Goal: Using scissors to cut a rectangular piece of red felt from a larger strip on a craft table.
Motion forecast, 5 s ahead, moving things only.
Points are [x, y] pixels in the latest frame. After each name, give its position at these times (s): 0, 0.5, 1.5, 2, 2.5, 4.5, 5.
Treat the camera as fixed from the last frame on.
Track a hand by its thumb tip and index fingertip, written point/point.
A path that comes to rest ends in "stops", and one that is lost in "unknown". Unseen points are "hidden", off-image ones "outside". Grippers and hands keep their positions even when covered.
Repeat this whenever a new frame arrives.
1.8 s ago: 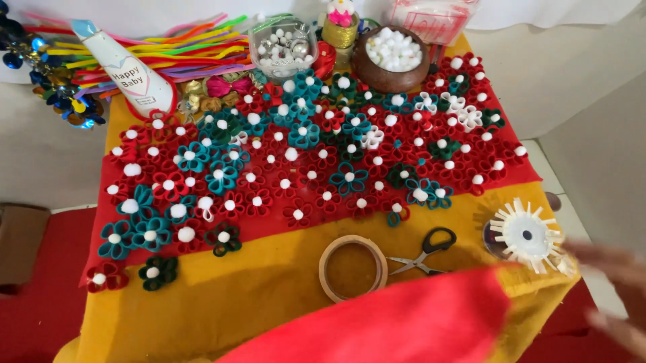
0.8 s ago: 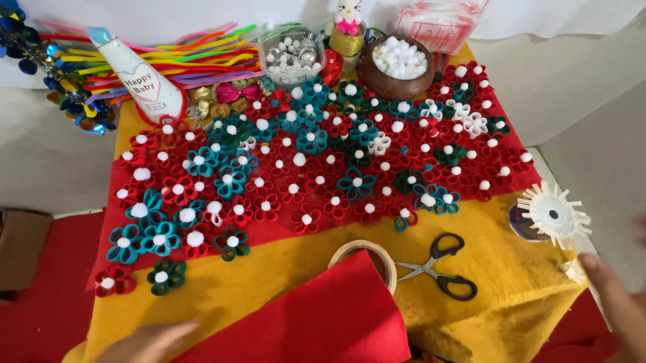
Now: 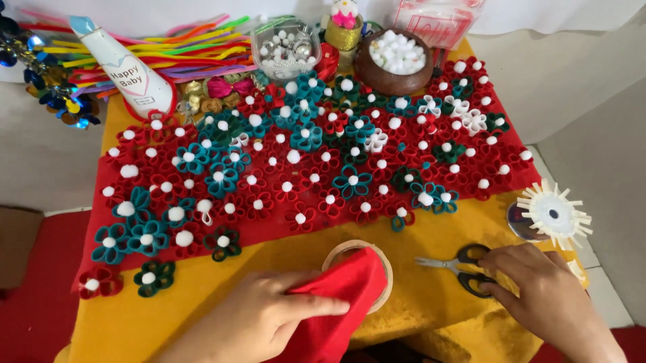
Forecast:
long red felt strip: [328, 318] [316, 301] [355, 311] [368, 303] [369, 305] [332, 318] [308, 324]
roll of masking tape: [358, 275] [365, 282] [557, 62] [395, 48] [395, 56] stops
left hand: [301, 306]/[345, 299] [310, 323]/[334, 284] [369, 313]/[370, 270] [365, 314]/[372, 285] [355, 315]/[363, 277] unknown
right hand: [483, 284]/[479, 259] [383, 307]/[385, 286] [546, 120]/[568, 103] [409, 71]/[409, 50] [490, 296]/[524, 307] [367, 333]/[354, 286] [372, 344]/[353, 293]

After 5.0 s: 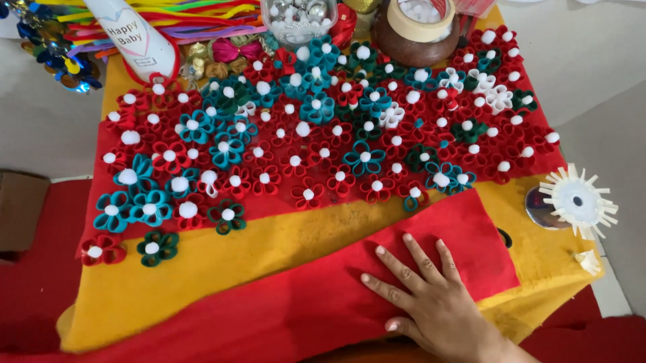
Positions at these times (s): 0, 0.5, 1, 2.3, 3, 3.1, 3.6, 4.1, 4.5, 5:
long red felt strip: [313, 302] [309, 300] [335, 313] [284, 296] [285, 300] [283, 302] [283, 294] stops
black-handled scissors: [505, 239] [505, 239] [505, 239] [493, 252] [521, 277] [534, 279] [459, 358] [450, 354] [444, 349] [442, 348]
right hand: [379, 326]/[363, 275] [493, 243]/[499, 230] [549, 287]/[530, 303] [496, 280]/[491, 249] [523, 303]/[535, 288] [529, 304]/[539, 289] outside outside outside outside

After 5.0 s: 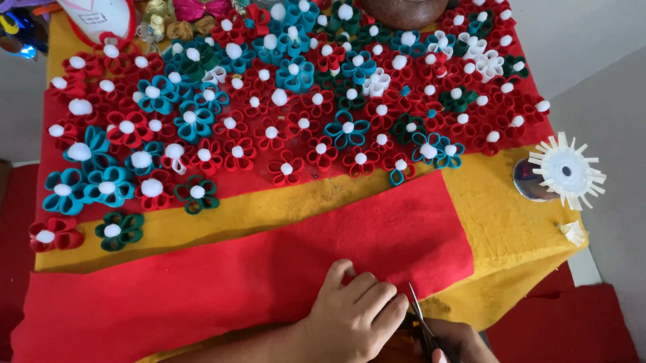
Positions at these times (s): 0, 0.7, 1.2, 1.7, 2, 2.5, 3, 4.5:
left hand: [394, 299]/[396, 302] [392, 301]/[396, 306] [391, 301]/[395, 305] [388, 302]/[392, 305] [387, 303]/[394, 305] [386, 304]/[394, 306] [386, 310]/[396, 310] [384, 297]/[386, 306]
right hand: [434, 354]/[417, 347] [423, 355]/outside [421, 352]/outside [414, 349]/[423, 362] [412, 348]/[419, 360] [419, 349]/[420, 361] [421, 350]/[417, 359] [444, 356]/outside

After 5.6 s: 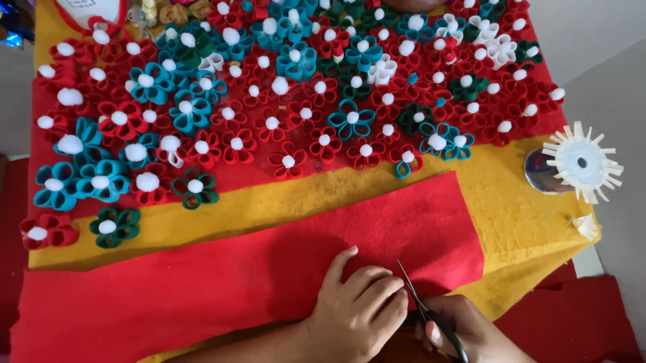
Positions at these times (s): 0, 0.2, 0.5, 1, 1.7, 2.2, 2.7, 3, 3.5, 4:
black-handled scissors: [424, 311] [424, 311] [422, 309] [421, 309] [423, 311] [422, 316] [421, 317] [420, 316] [420, 314] [454, 332]
left hand: [396, 291]/[398, 301] [401, 293]/[397, 298] [400, 292]/[397, 297] [399, 289]/[397, 299] [392, 292]/[398, 288] [390, 294]/[397, 287] [390, 290]/[395, 289] stops
right hand: [427, 327]/[424, 339] [428, 326]/[422, 342] [426, 326]/[423, 343] [424, 325]/[420, 339] [426, 325]/[417, 342] [422, 331]/[419, 346] [416, 332]/[428, 345] [418, 332]/[423, 345] [425, 329]/[417, 346] [451, 361]/outside

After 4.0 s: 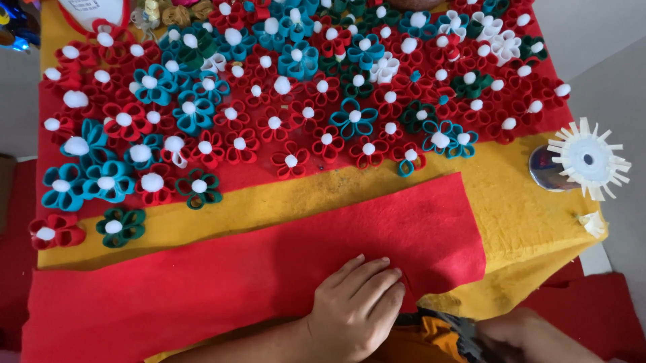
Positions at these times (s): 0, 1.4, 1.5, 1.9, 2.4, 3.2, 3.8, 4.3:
black-handled scissors: [459, 331] [419, 301] [419, 301] [418, 299] [426, 313] [427, 308] [415, 285] [414, 280]
left hand: [394, 285]/[398, 290] [392, 284]/[395, 287] [392, 282]/[395, 288] [391, 281]/[395, 287] [381, 286]/[389, 274] [380, 278]/[383, 287] [381, 279]/[382, 292] [378, 274]/[381, 290]
right hand: [456, 360]/outside [414, 309]/[413, 335] [414, 309]/[414, 335] [411, 308]/[421, 334] [431, 328]/[432, 349] [423, 306]/[413, 338] [410, 287]/[404, 316] [405, 285]/[401, 310]

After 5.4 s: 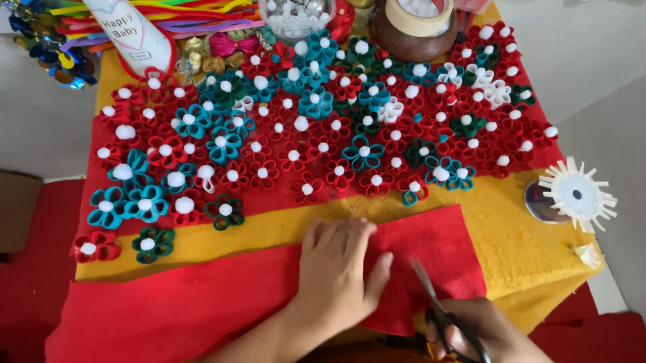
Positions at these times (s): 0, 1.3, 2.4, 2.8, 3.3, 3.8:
long red felt strip: [257, 292] [280, 288] stops
black-handled scissors: [441, 313] [407, 289] stops
left hand: [387, 261]/[374, 240] [383, 256]/[390, 220] stops
right hand: [448, 330]/[437, 342] [396, 300]/[402, 314] [413, 303]/[382, 307] [413, 303]/[387, 306] [409, 302]/[377, 295] [408, 304]/[383, 301]

